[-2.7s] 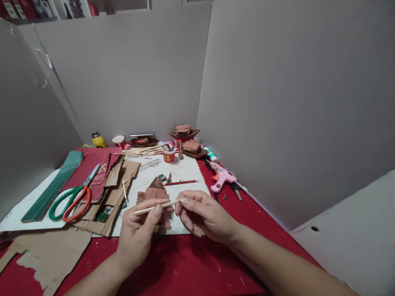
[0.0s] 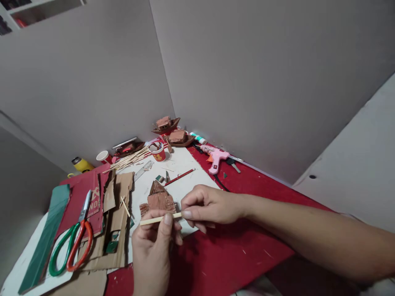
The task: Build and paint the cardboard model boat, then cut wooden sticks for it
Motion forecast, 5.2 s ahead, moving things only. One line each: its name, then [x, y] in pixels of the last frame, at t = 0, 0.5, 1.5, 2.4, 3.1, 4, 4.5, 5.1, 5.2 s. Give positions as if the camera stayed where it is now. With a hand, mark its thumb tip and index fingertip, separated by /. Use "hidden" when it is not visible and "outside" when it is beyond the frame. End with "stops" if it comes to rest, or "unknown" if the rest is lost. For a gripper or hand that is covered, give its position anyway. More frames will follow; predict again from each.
flat wooden stick: [161, 219] [156, 226] [144, 233] [162, 233] [166, 233] [172, 237] [173, 227] [170, 261] [169, 245]
left hand: [170, 215]/[171, 220] [163, 220]/[163, 220] [138, 227]/[141, 233] [167, 235]/[171, 231] [168, 236]/[174, 229] [175, 235]/[189, 244] [170, 231]/[183, 247] [180, 240]/[181, 254] [174, 237]/[173, 248]
right hand: [180, 217]/[194, 228] [179, 230]/[194, 239] [183, 244]/[203, 247] [180, 219]/[199, 227] [180, 223]/[190, 232] [174, 208]/[185, 219] [175, 205]/[187, 223] [175, 237]/[191, 247] [175, 233]/[191, 244]

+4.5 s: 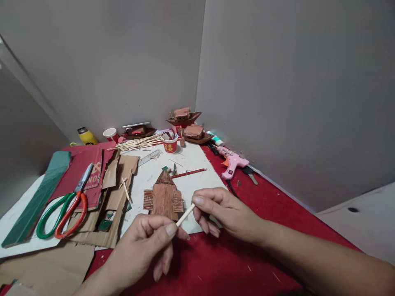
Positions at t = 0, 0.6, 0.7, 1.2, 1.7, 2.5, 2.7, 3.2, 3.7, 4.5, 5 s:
flat wooden stick: [181, 220] [173, 256] [173, 238] [161, 223] [167, 215] [153, 203] [163, 212] [76, 167] [75, 176] [85, 171] [105, 160]
scissors with green and orange handles: [72, 203] [72, 203] [72, 203] [72, 203] [72, 203] [72, 203] [72, 203] [72, 203] [62, 214] [109, 226] [193, 199]
left hand: [178, 225]/[188, 244] [188, 237]/[184, 251] [183, 232]/[176, 243] [162, 209]/[161, 220] [173, 215]/[171, 221] [158, 202]/[159, 204] [173, 215]/[172, 218] [84, 175]/[89, 176] [87, 183]/[80, 182] [72, 157]/[85, 174] [112, 162]/[120, 162]
right hand: [191, 198]/[196, 220] [185, 234]/[198, 247] [187, 229]/[200, 245] [188, 205]/[198, 224] [184, 243]/[191, 256] [205, 194]/[212, 209] [214, 180]/[223, 194] [196, 196]/[208, 207] [183, 228]/[194, 238] [141, 276]/[134, 255] [182, 219]/[184, 214]

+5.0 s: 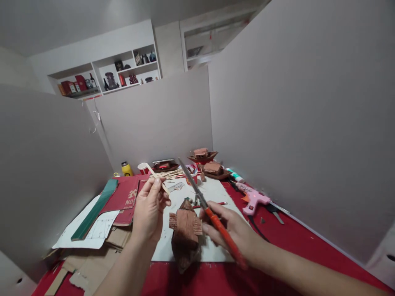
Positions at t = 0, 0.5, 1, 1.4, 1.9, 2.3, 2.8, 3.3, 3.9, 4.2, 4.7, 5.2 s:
flat wooden stick: [158, 178] [156, 200] [161, 210] [160, 210] [160, 212] [161, 211] [162, 211] [160, 221] [162, 211] [167, 214] [168, 215] [166, 219]
scissors with green and orange handles: [207, 210] [212, 224] [207, 231] [205, 231] [205, 233] [206, 235] [206, 236] [206, 234] [209, 236] [207, 237] [206, 235] [207, 240]
left hand: [162, 179]/[164, 181] [165, 201]/[162, 200] [168, 213]/[164, 210] [167, 212]/[163, 210] [168, 215]/[162, 213] [168, 213]/[161, 212] [163, 207]/[159, 207] [147, 201]/[149, 204] [144, 198]/[145, 199] [152, 203]/[152, 204] [153, 205]/[153, 206] [152, 205]/[151, 207]
right hand: [200, 226]/[202, 224] [209, 246]/[215, 225] [210, 254]/[215, 227] [209, 254]/[211, 224] [207, 255]/[215, 230] [208, 250]/[219, 235] [209, 248]/[222, 237] [210, 241]/[222, 236] [211, 250]/[218, 231] [209, 248]/[217, 231] [209, 246]/[216, 228] [210, 251]/[220, 235]

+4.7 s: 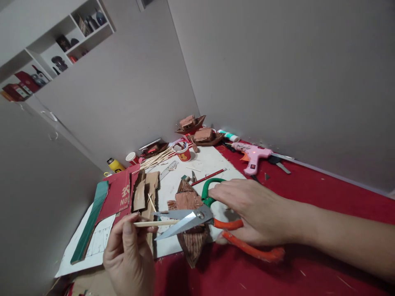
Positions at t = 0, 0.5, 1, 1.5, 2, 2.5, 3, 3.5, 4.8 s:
flat wooden stick: [156, 224] [156, 229] [155, 230] [155, 230] [155, 230] [161, 231] [160, 231] [159, 227] [157, 224]
scissors with green and orange handles: [210, 217] [212, 224] [213, 227] [212, 228] [213, 230] [212, 229] [212, 231] [210, 227] [210, 223]
left hand: [131, 221]/[135, 217] [130, 221]/[134, 218] [130, 220]/[134, 219] [131, 220]/[134, 220] [127, 220]/[132, 221] [133, 221]/[137, 222] [133, 222]/[135, 222] [136, 222]/[139, 222] [139, 216]/[144, 218]
right hand: [216, 235]/[219, 210] [217, 242]/[225, 217] [219, 249]/[229, 225] [220, 251]/[227, 225] [218, 248]/[231, 229] [220, 250]/[225, 225] [218, 249]/[233, 232] [217, 249]/[229, 229] [217, 247]/[226, 221]

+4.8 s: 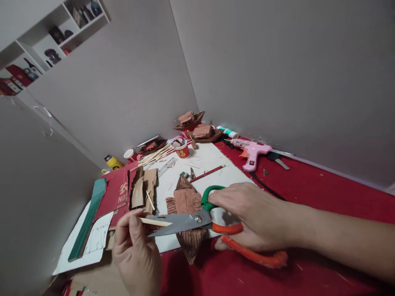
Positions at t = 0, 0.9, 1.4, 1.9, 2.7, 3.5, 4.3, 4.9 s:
flat wooden stick: [154, 222] [147, 215] [146, 207] [147, 207] [148, 227] [162, 211] [117, 203] [138, 211]
scissors with green and orange handles: [208, 220] [208, 212] [208, 213] [207, 210] [217, 233] [221, 247] [228, 266] [213, 216]
left hand: [137, 214]/[142, 216] [139, 212]/[138, 214] [151, 207]/[145, 206] [151, 207]/[151, 205] [142, 214]/[153, 222] [162, 215]/[166, 224] [118, 207]/[125, 213] [137, 209]/[139, 208]
right hand: [215, 244]/[224, 218] [211, 229]/[224, 213] [211, 229]/[224, 214] [211, 226]/[224, 212] [232, 264]/[238, 237] [248, 286]/[242, 250] outside/[251, 257] [220, 244]/[227, 222]

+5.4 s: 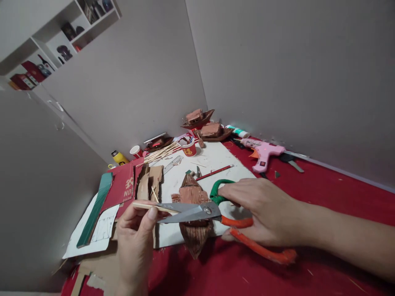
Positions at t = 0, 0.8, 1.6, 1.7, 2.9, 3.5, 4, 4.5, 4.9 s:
flat wooden stick: [155, 207] [152, 209] [148, 207] [148, 206] [162, 205] [159, 206] [164, 210] [165, 208] [192, 222]
left hand: [154, 207]/[153, 206] [152, 211]/[151, 209] [151, 211]/[150, 209] [151, 211]/[150, 210] [172, 213]/[173, 212] [171, 214]/[172, 214] [177, 215]/[175, 215] [179, 214]/[176, 213] [191, 220]/[189, 217]
right hand: [221, 230]/[228, 210] [221, 230]/[236, 214] [223, 232]/[238, 215] [223, 229]/[240, 216] [221, 226]/[234, 214] [219, 236]/[236, 222] [219, 232]/[233, 215] [220, 233]/[236, 217] [220, 228]/[237, 222]

